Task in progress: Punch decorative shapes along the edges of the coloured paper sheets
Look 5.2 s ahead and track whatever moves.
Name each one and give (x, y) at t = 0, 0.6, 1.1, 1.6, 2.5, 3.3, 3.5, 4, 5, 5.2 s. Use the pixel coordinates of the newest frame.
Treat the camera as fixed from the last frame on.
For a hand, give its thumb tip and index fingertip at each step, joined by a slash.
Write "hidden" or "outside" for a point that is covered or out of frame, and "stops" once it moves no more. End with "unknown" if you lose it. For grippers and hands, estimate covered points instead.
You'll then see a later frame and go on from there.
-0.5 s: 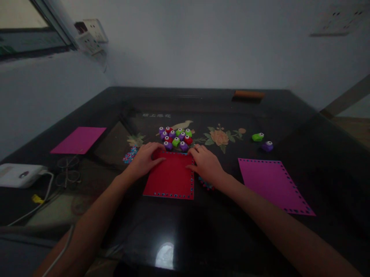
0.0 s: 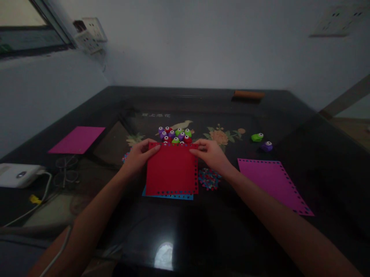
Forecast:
red paper sheet: (172, 168) (191, 157) (194, 165) (195, 175) (202, 185) (201, 182) (198, 167) (202, 141) (199, 143) (200, 142)
purple craft punch: (183, 143) (183, 143) (183, 143) (183, 143) (184, 146) (204, 155) (210, 159) (229, 168) (225, 174) (225, 173)
left hand: (162, 146)/(159, 147) (178, 166)/(170, 176) (182, 178)/(175, 183) (182, 189)/(180, 185) (183, 200)/(192, 184) (185, 198)/(187, 186) (186, 183)/(180, 183) (204, 157)/(199, 166) (206, 163)/(201, 173) (205, 164)/(200, 173)
right hand: (190, 150)/(191, 150) (205, 136)/(207, 136) (204, 139)/(207, 140) (205, 141)/(208, 145) (182, 143)/(187, 145) unknown

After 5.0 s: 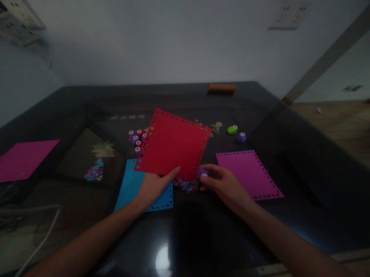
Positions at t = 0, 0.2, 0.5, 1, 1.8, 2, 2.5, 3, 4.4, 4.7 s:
left hand: (181, 166)/(178, 177) (181, 167)/(177, 178) (182, 168)/(178, 180) (182, 174)/(183, 172) unknown
right hand: (198, 178)/(197, 169) (198, 179)/(198, 169) (196, 182)/(196, 170) (192, 188)/(193, 174) (193, 187)/(192, 174) (193, 187)/(193, 175) (192, 186)/(193, 176) (193, 187)/(193, 176) (191, 184)/(192, 174) (191, 183)/(191, 174)

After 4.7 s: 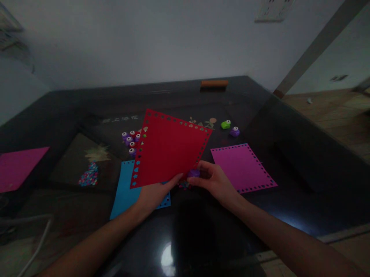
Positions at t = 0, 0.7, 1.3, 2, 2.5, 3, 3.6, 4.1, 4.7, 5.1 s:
red paper sheet: (169, 148) (162, 142) (154, 136) (157, 136) (157, 136) (160, 138) (170, 138) (177, 143) (183, 146) (184, 148)
purple craft punch: (194, 175) (191, 173) (194, 170) (193, 174) (193, 171) (200, 165) (203, 160) (223, 141) (221, 114) (219, 121)
right hand: (186, 180)/(186, 171) (186, 181)/(183, 167) (197, 163)/(187, 167) (193, 167)/(184, 170) (194, 167)/(185, 170) (196, 174)/(194, 160) (199, 167)/(198, 157) (219, 145)/(218, 136) (217, 117)/(219, 114) (217, 122)/(219, 121)

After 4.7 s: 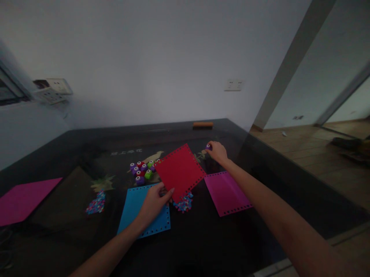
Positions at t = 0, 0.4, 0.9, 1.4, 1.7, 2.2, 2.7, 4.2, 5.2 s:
red paper sheet: (181, 172) (182, 174) (183, 176) (186, 178) (194, 170) (212, 180) (216, 185) (230, 190) (230, 192)
left hand: (175, 189)/(176, 190) (176, 190)/(176, 191) (178, 192)/(178, 191) (178, 191)/(179, 193) (188, 184)/(188, 186) (203, 188)/(203, 188) (206, 194)/(206, 191) (211, 208)/(217, 202) (212, 211)/(219, 201)
right hand: (206, 150)/(208, 148) (207, 153)/(209, 152) (208, 156)/(209, 153) (224, 164)/(222, 162) (229, 168)/(226, 168) (228, 171)/(227, 168) (229, 174)/(228, 169) (238, 179)/(237, 175) (237, 181)/(236, 176)

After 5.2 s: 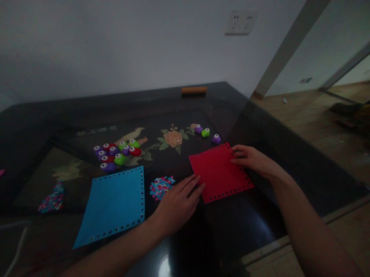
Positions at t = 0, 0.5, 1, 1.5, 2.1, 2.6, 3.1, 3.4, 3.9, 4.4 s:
right hand: (229, 162)/(228, 155) (228, 162)/(228, 155) (228, 162)/(227, 155) (228, 162)/(227, 154) (230, 160)/(228, 151) (230, 157)/(228, 153) (230, 154)/(228, 153) (231, 151)/(230, 151) (197, 154)/(196, 154) (134, 186)/(135, 166)

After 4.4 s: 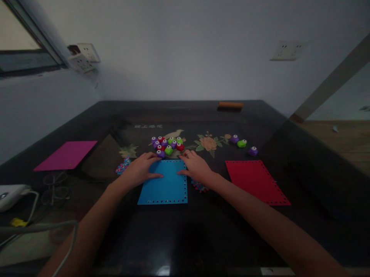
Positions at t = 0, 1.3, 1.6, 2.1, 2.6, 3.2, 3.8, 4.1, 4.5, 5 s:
bright blue paper sheet: (165, 182) (164, 177) (166, 175) (176, 160) (183, 151) (217, 159) (212, 162) (213, 162) (220, 158) (220, 158)
left hand: (162, 175)/(162, 160) (158, 159)/(154, 155) (158, 156)/(154, 154) (162, 155)/(163, 154) (170, 161)/(171, 165) (198, 166)/(196, 175) (195, 169)/(194, 177) (194, 169)/(194, 177) (183, 156)/(185, 159) (155, 140)/(157, 140)
right hand: (178, 173)/(179, 158) (182, 162)/(182, 159) (179, 163)/(178, 157) (184, 156)/(184, 155) (192, 153)/(190, 150) (222, 166)/(218, 163) (218, 169)/(215, 165) (218, 168)/(215, 166) (223, 163)/(223, 163) (224, 163)/(224, 164)

